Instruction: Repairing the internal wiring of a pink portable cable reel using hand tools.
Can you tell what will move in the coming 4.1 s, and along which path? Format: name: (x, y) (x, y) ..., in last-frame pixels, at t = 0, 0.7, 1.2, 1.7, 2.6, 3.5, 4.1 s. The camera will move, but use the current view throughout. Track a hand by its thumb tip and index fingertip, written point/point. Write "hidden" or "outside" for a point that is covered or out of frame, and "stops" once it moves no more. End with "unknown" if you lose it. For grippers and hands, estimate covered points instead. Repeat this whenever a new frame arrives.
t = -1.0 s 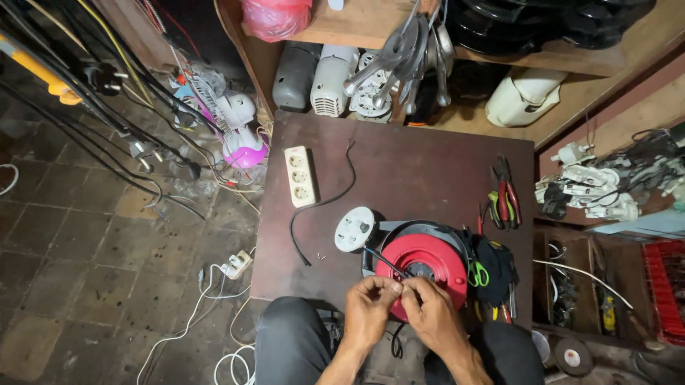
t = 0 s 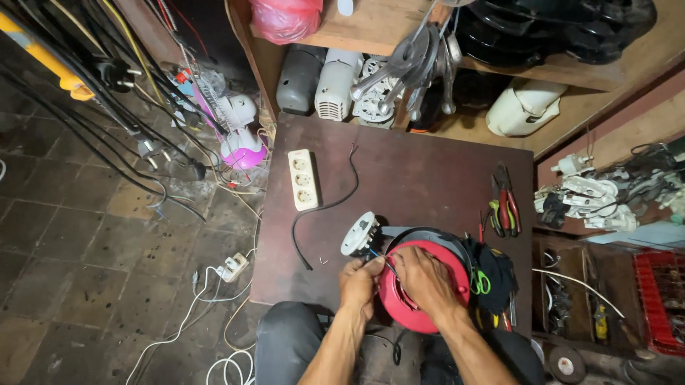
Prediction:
right hand: (397, 259)/(402, 259) (393, 262)/(390, 262) (391, 263)/(387, 262) (393, 264)/(393, 270) (395, 261)/(391, 260) (394, 261)/(391, 260) (388, 266)/(385, 260)

